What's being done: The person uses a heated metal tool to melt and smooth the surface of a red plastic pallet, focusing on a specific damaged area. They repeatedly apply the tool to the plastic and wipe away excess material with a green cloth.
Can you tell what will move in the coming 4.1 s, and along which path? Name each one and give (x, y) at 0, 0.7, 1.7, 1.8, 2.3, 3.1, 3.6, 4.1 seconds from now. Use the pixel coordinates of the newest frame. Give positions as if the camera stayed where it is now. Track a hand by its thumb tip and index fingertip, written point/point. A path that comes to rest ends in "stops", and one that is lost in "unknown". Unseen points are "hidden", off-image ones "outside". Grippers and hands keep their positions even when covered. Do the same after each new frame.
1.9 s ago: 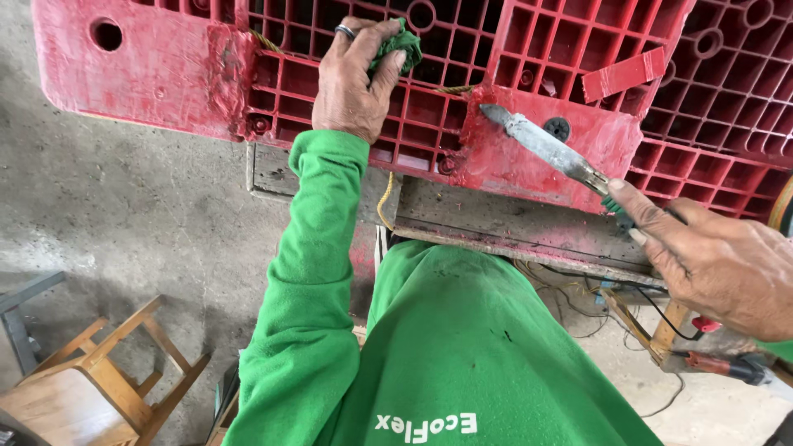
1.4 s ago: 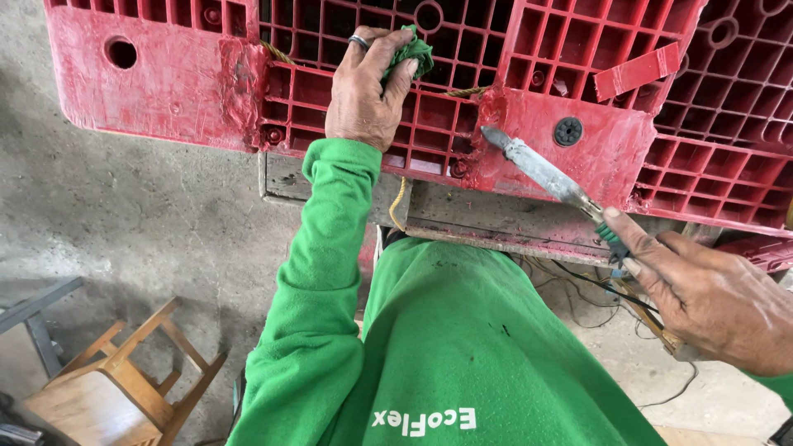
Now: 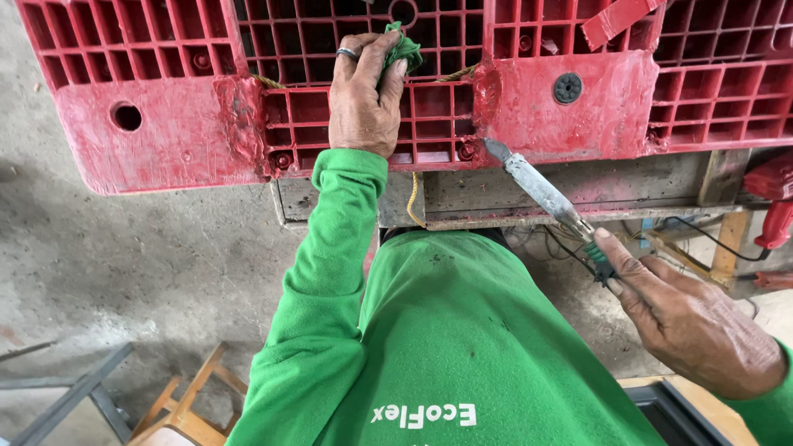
heated metal tool with green handle: (564, 213) (546, 221) (516, 243) (510, 244) (510, 240) (490, 248) (471, 249) (473, 249)
crumpled green cloth: (399, 50) (404, 49) (390, 42) (390, 39) (401, 57) (405, 51) (409, 50) (412, 60)
left hand: (404, 62)/(396, 32) (406, 61)/(401, 33) (394, 56)/(386, 26) (393, 57)/(387, 28) (402, 62)/(395, 33) (404, 67)/(405, 26) (404, 72)/(413, 33) (408, 75)/(418, 41)
right hand: (616, 291)/(604, 228) (586, 312)/(577, 245) (533, 326)/(547, 272) (523, 325)/(537, 275) (529, 317)/(540, 271) (491, 325)/(512, 272) (464, 334)/(493, 281) (461, 335)/(488, 286)

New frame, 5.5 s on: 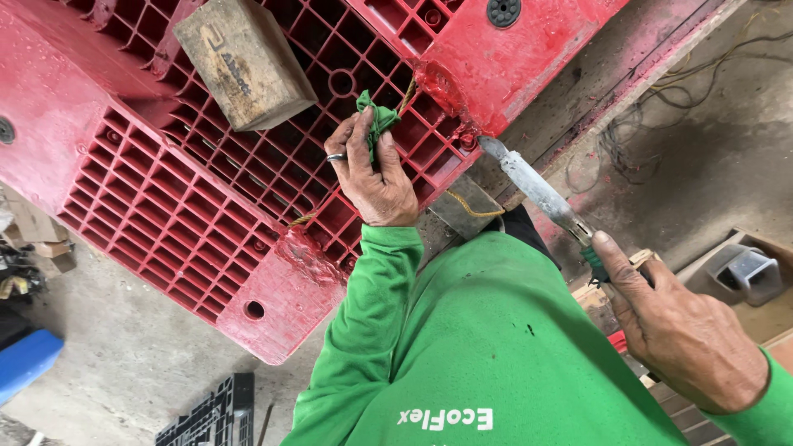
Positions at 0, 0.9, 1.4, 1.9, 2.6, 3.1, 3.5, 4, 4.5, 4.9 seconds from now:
heated metal tool with green handle: (564, 216) (571, 191) (574, 195) (559, 221) (552, 222) (555, 215) (553, 206) (536, 167) (531, 140) (539, 134)
crumpled green cloth: (374, 120) (376, 122) (373, 120) (380, 122) (390, 119) (380, 118) (377, 121) stops
right hand: (617, 301)/(607, 234) (639, 268)/(619, 203) (627, 279)/(617, 212) (592, 303)/(597, 238) (578, 300)/(586, 241) (581, 301)/(584, 233) (589, 291)/(586, 220) (589, 253)/(579, 185) (591, 234)/(574, 161) (600, 224)/(575, 150)

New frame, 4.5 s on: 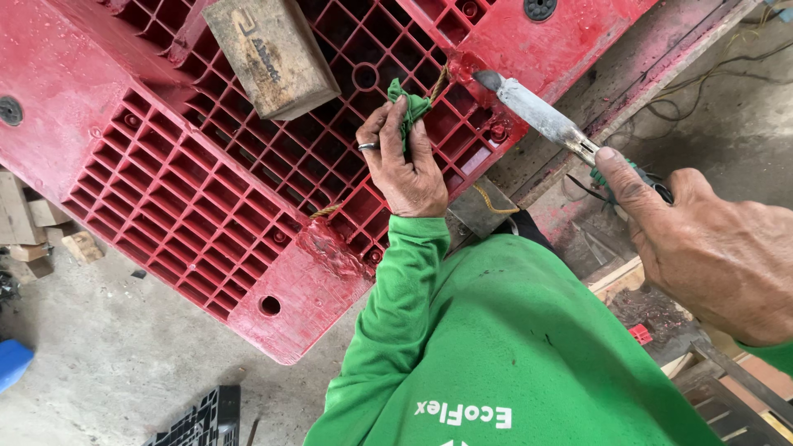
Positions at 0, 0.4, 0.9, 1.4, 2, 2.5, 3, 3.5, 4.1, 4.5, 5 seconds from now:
heated metal tool with green handle: (572, 136) (582, 131) (585, 137) (595, 150) (674, 161) (684, 160) (668, 186) (597, 212) (562, 198) (571, 200) (571, 189)
crumpled green cloth: (408, 108) (411, 108) (415, 111) (422, 104) (533, 12) (572, 85) (522, 51) (520, 205) (496, 136) (507, 129) (501, 124)
left hand: (420, 123)/(404, 98) (422, 122)/(406, 97) (422, 128)/(405, 101) (432, 123)/(415, 99) (531, 29)/outside (543, 84)/(548, 60) (520, 63)/(526, 54) (514, 212)/(515, 192) (499, 138)/(489, 119) (511, 128)/(499, 110) (502, 130)/(495, 111)
right hand: (633, 235)/(617, 160) (643, 226)/(619, 149) (642, 211)/(630, 146) (658, 224)/(639, 160) (693, 246)/(709, 191) (693, 248)/(715, 192) (673, 267)/(695, 217) (614, 281)/(629, 241) (577, 266)/(588, 223) (582, 256)/(589, 213) (587, 254)/(592, 212)

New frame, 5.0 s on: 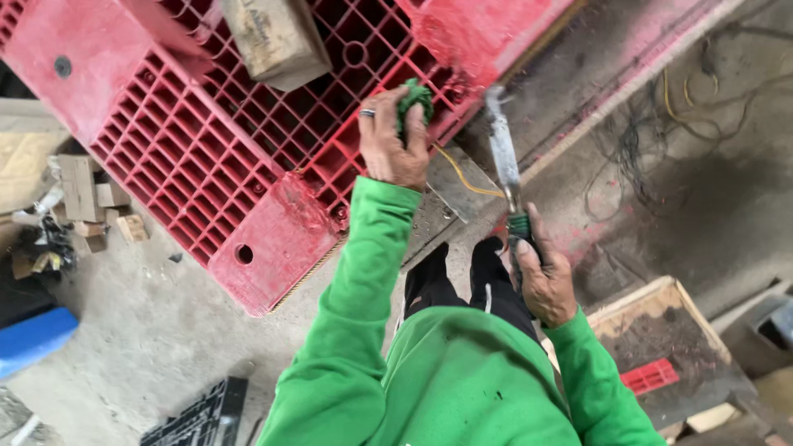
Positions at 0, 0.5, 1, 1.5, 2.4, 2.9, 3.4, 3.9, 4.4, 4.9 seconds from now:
heated metal tool with green handle: (509, 180) (534, 186) (449, 238) (422, 241) (431, 238) (425, 245) (412, 254) (400, 282) (540, 319) (733, 302)
crumpled green cloth: (414, 105) (463, 78) (328, 195) (331, 211) (331, 218) (333, 218) (313, 237) (285, 273) (310, 296) (310, 296)
left hand: (417, 112)/(406, 93) (441, 108)/(425, 84) (300, 196)/(288, 182) (309, 211)/(284, 188) (309, 213)/(273, 185) (309, 214)/(277, 186) (289, 236)/(257, 211) (241, 303)/(220, 265) (250, 354)/(224, 332) (521, 313)/(517, 301)
right hand: (521, 245)/(532, 204) (547, 257)/(559, 212) (490, 309)/(484, 262) (447, 316)/(449, 260) (445, 322)/(453, 262) (439, 324)/(449, 265) (431, 330)/(438, 273) (435, 345)/(427, 291) (597, 392)/(585, 338) (744, 412)/(778, 337)

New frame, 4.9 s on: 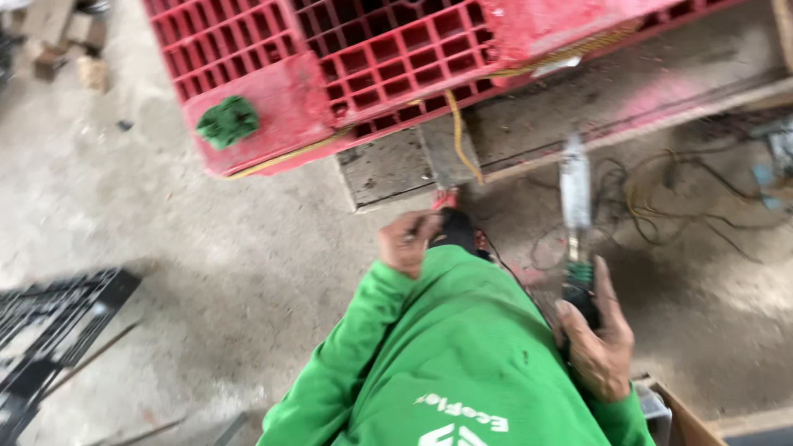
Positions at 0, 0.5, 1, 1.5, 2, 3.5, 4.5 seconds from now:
heated metal tool with green handle: (577, 228) (611, 199) (710, 91) outside outside (467, 159) (403, 170)
small red plastic scrap: hidden hidden (510, 10) (510, 10) hidden (369, 199) (378, 172)
left hand: (429, 223)/(430, 216) (470, 197)/(468, 190) (581, 91)/(579, 76) outside outside (350, 203)/(348, 202) (350, 177)/(348, 173)
right hand: (561, 308)/(597, 260) (586, 272)/(594, 259) (688, 170)/(681, 158) outside outside (535, 184)/(506, 147) (453, 204)/(426, 161)

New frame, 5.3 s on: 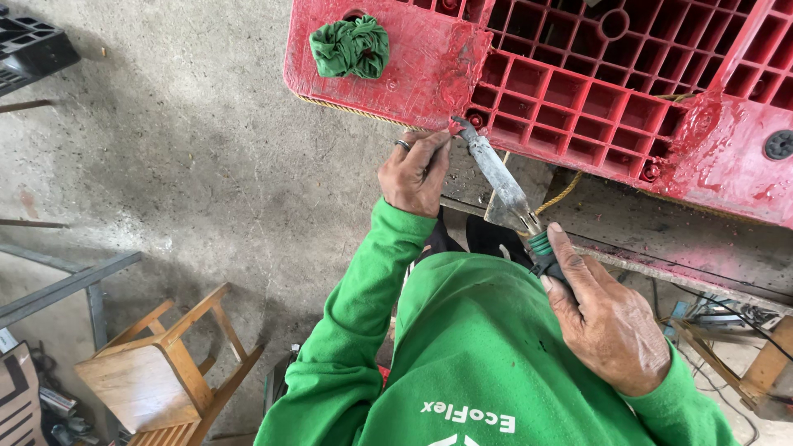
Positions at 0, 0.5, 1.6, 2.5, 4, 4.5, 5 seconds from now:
left hand: (445, 145)/(444, 131) (446, 153)/(446, 134) (446, 162)/(446, 141) (445, 166)/(446, 143) (443, 164)/(441, 145) stops
right hand: (546, 288)/(557, 224) (547, 288)/(555, 224) (555, 287)/(556, 223) (559, 283)/(558, 221) (572, 274)/(564, 209) stops

